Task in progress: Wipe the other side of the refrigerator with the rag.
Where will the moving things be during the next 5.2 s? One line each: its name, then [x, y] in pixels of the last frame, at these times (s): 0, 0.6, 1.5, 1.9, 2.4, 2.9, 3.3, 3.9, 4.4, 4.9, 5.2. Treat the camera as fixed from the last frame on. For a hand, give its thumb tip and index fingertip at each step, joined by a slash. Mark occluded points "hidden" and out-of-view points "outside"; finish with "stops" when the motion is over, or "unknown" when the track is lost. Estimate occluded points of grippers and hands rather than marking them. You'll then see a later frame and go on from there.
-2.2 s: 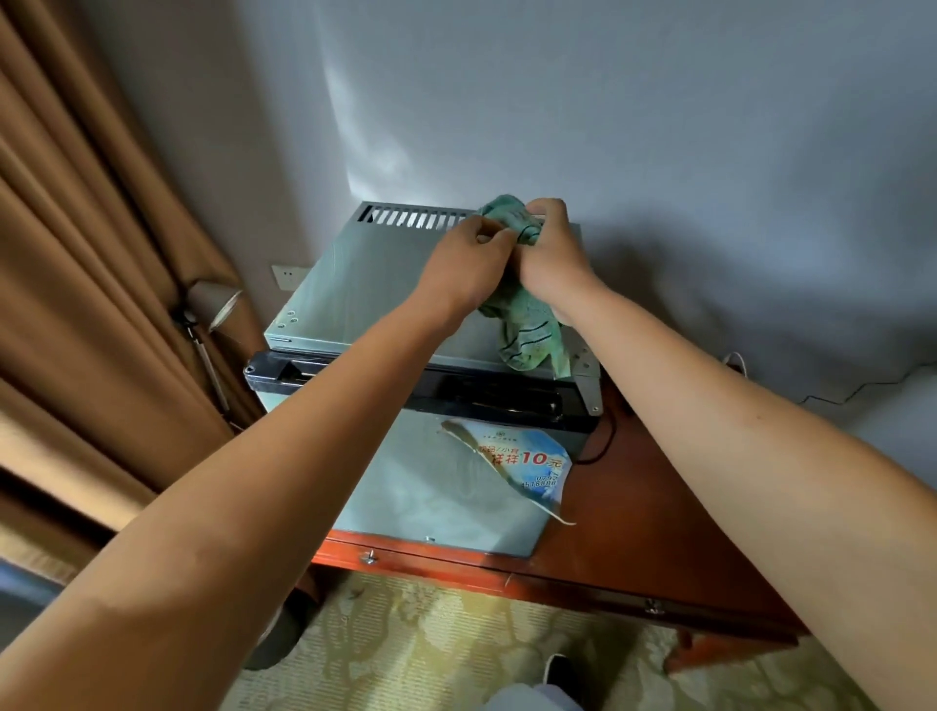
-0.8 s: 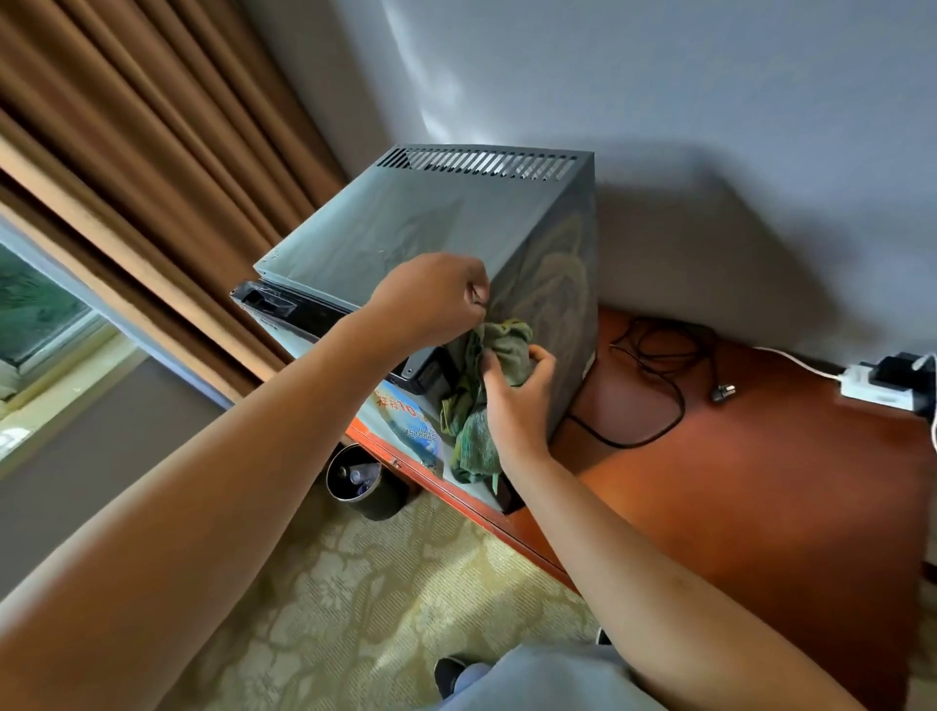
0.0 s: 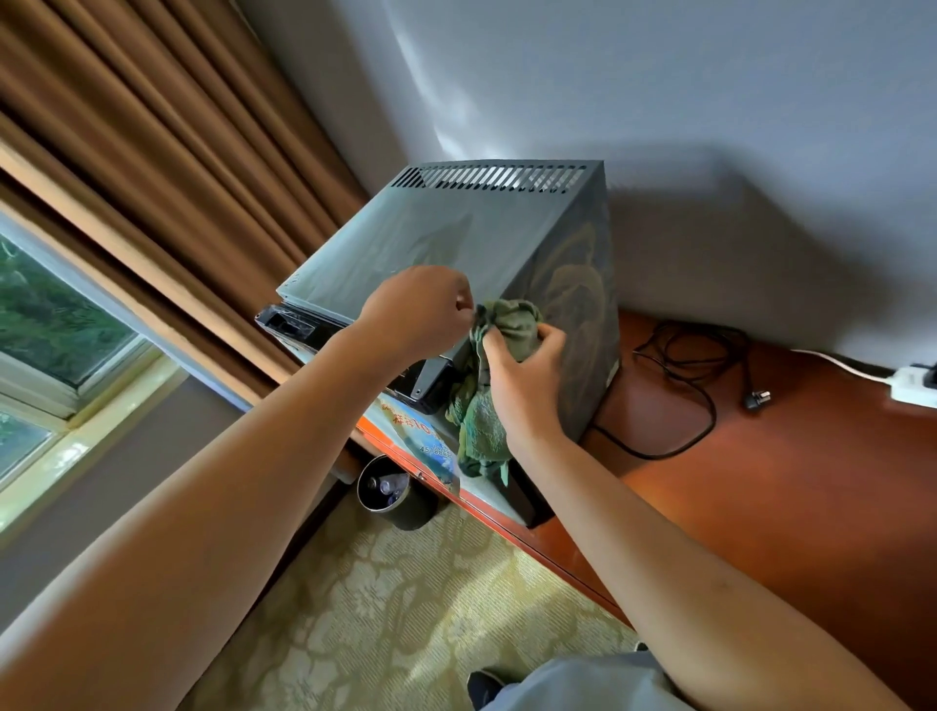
green cleaning rag: [486, 384] [475, 402] [499, 370] [516, 349] [515, 342] [528, 326] [530, 339] [540, 325] [550, 320] [557, 312] [553, 298]
left hand: [467, 301]/[468, 304] [469, 300]/[478, 306] [473, 301]/[489, 295] [481, 300]/[501, 274] [482, 285]/[509, 267] [488, 271]/[506, 259] [495, 273]/[516, 249] [497, 250]/[526, 248] [507, 232]/[539, 230] [515, 229]/[537, 219] [517, 228]/[535, 226]
right hand: [497, 334]/[526, 334] [474, 376]/[508, 362] [504, 325]/[530, 317] [517, 282]/[544, 288] [526, 275]/[548, 288] [534, 270]/[555, 281] [535, 270]/[554, 282] [557, 267]/[572, 283] [569, 261]/[581, 280] [577, 250]/[590, 265] [555, 233]/[574, 242]

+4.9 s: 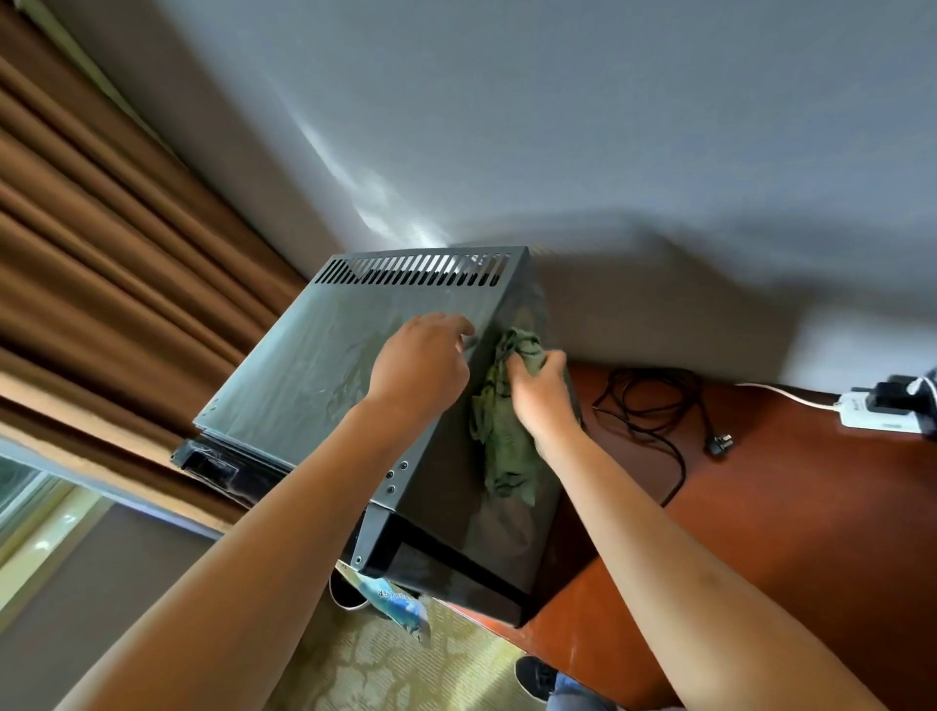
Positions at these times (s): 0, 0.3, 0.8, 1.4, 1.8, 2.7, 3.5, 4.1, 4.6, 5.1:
green cleaning rag: [505, 415] [498, 402] [507, 392] [501, 372] [510, 388] [527, 371] [536, 346] [538, 317] [538, 312] [556, 414]
left hand: [445, 339]/[467, 321] [448, 337]/[467, 328] [447, 337]/[464, 338] [453, 334]/[468, 331] [454, 324]/[463, 324] [464, 311]/[483, 308] [480, 279]/[490, 282] [486, 277]/[491, 281] [491, 273]/[491, 278] [495, 281]/[491, 283]
right hand: [515, 348]/[532, 359] [488, 336]/[510, 338] [487, 322]/[511, 324] [503, 318]/[518, 320] [495, 311]/[512, 313] [551, 316]/[551, 327] [533, 290]/[545, 289] [539, 258]/[554, 253] [531, 246]/[544, 252] [533, 348]/[542, 357]

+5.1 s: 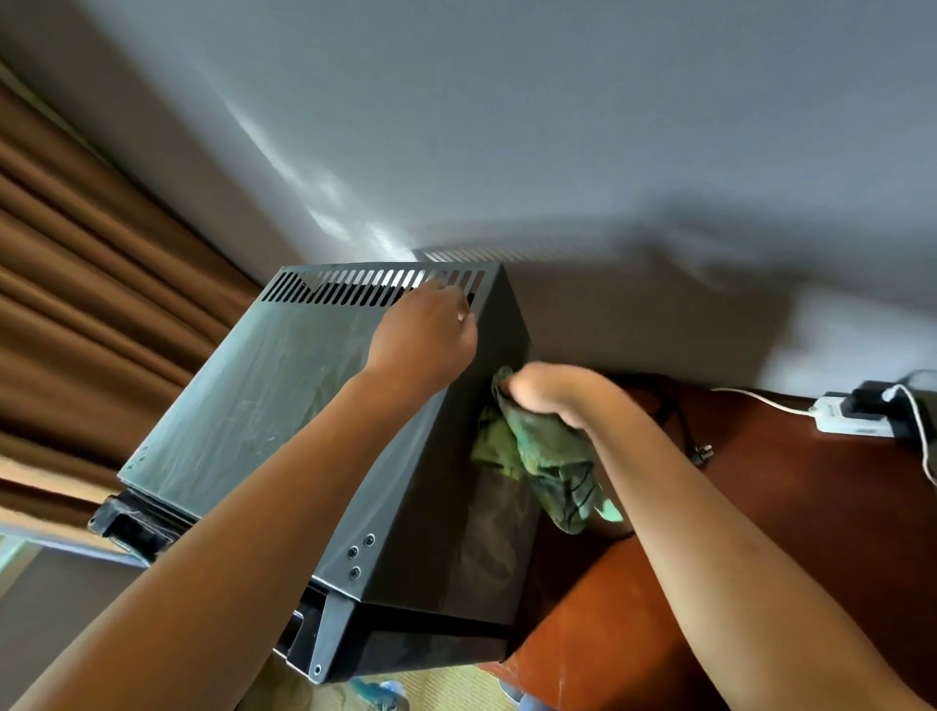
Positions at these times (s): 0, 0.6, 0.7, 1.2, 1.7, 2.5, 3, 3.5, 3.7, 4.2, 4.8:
green cleaning rag: [539, 447] [526, 448] [518, 413] [530, 424] [541, 433] [545, 420] [551, 444] [557, 442] [578, 499] [579, 482] [567, 461]
left hand: [467, 308]/[463, 307] [468, 312]/[464, 309] [469, 311]/[463, 308] [507, 324]/[511, 299] [519, 406]/[523, 367] [519, 388]/[515, 363] [551, 400]/[545, 378] [561, 424]/[555, 397] [568, 448]/[561, 420] [560, 438]/[556, 403] [556, 432]/[549, 402]
right hand: [511, 377]/[520, 382] [508, 379]/[522, 397] [511, 341]/[521, 353] [516, 365]/[526, 368] [535, 381]/[531, 380] [543, 392]/[545, 385] [548, 417]/[546, 409] [553, 410]/[547, 405] [554, 458]/[541, 445] [559, 431]/[551, 439] [564, 427]/[552, 426]

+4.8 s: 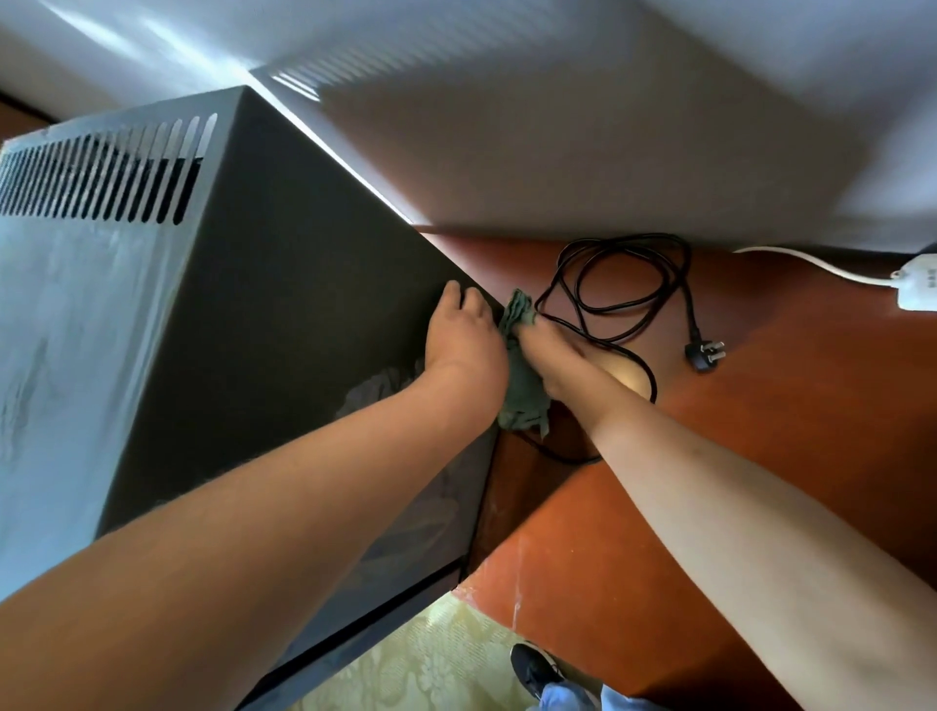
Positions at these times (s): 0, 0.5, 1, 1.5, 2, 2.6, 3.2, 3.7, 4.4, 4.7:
green cleaning rag: [523, 374] [516, 400] [457, 421] [411, 551] [411, 564] [397, 539] [422, 448] [450, 452] [460, 402] [438, 489]
left hand: [485, 358]/[481, 309] [478, 333]/[476, 288] [342, 354]/[349, 294] [232, 432]/[256, 345] [218, 430]/[244, 348] [223, 435]/[251, 350] [320, 387]/[334, 329] [372, 336]/[382, 290] [374, 332]/[379, 300] [341, 354]/[356, 297]
right hand: [517, 329]/[504, 327] [496, 346]/[495, 342] [442, 387]/[433, 363] [389, 484]/[407, 483] [396, 513]/[421, 498] [377, 474]/[394, 447] [397, 378]/[429, 346] [438, 388]/[453, 382] [460, 379]/[470, 362] [425, 423]/[441, 412]

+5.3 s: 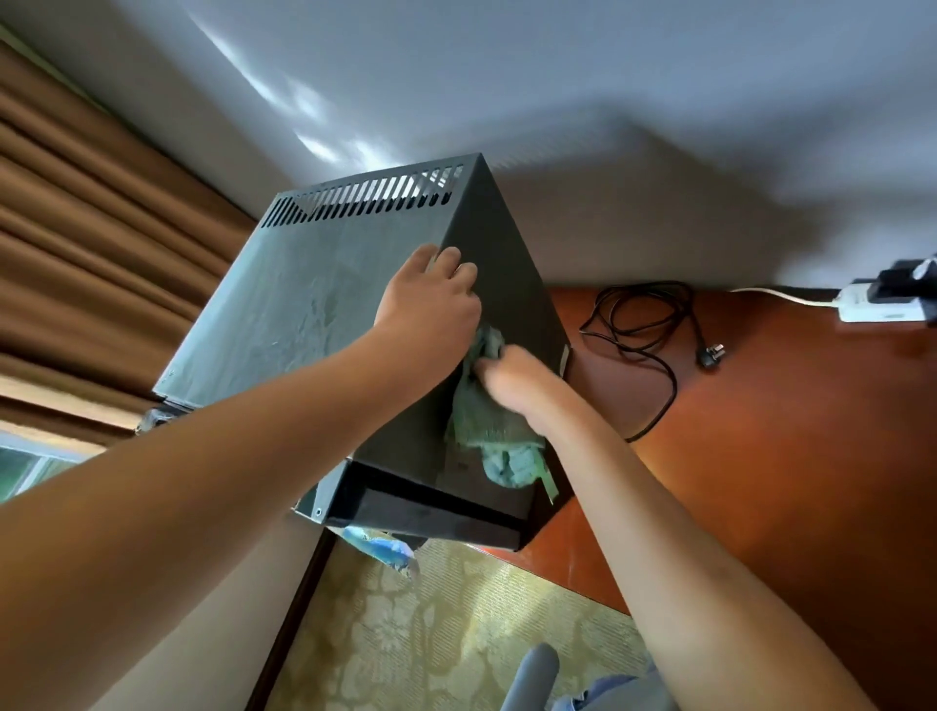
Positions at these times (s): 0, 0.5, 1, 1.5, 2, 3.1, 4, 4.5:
green cleaning rag: [495, 419] [483, 492] [477, 524] [476, 532] [443, 482] [506, 463] [509, 534] [513, 495]
left hand: [459, 320]/[468, 290] [439, 352]/[457, 317] [419, 383]/[436, 353] [404, 375]/[431, 353] [388, 355]/[443, 322] [485, 426]/[486, 409] [502, 429]/[504, 410] [513, 426]/[514, 408]
right hand: [483, 357]/[477, 368] [474, 437]/[476, 441] [481, 478]/[479, 483] [474, 482]/[480, 477] [449, 438]/[462, 421] [500, 416]/[490, 413] [515, 491]/[516, 496] [523, 462]/[525, 457]

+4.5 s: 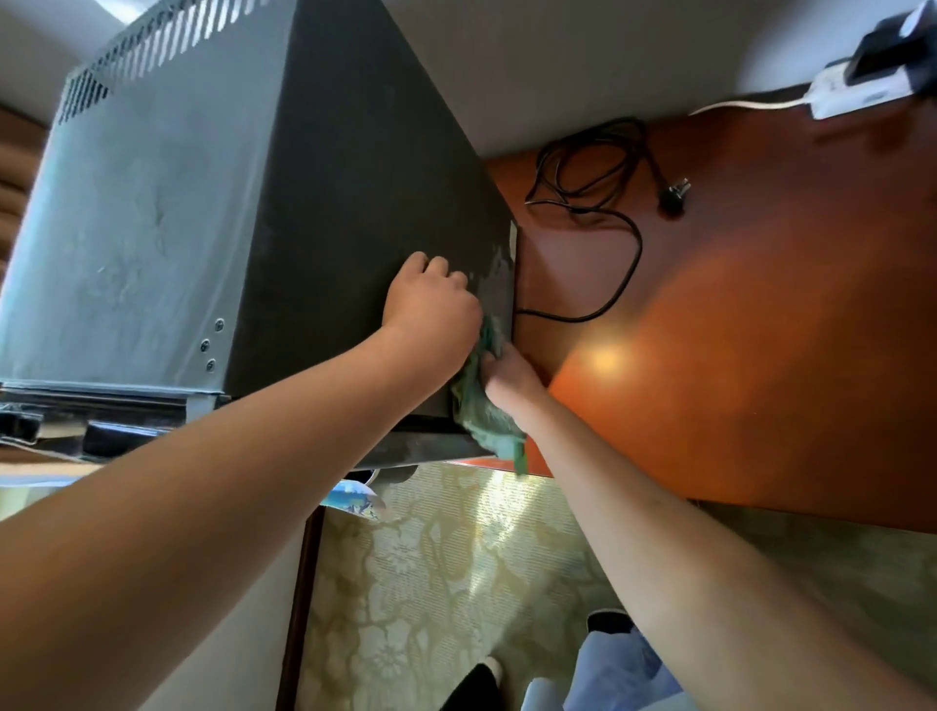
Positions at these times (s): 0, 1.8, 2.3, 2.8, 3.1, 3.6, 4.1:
green cleaning rag: [482, 399] [527, 397] [527, 363] [526, 334] [517, 325] [521, 315] [514, 334]
left hand: [460, 315]/[458, 296] [489, 297]/[485, 275] [492, 289]/[489, 267] [494, 268]/[492, 235] [489, 273]/[490, 238] [490, 270]/[489, 238] [490, 286]/[490, 251]
right hand: [485, 360]/[487, 355] [514, 345]/[511, 351] [517, 311]/[513, 318] [506, 283]/[507, 301] [507, 288]/[507, 284] [511, 274]/[509, 279] [500, 291]/[504, 288]

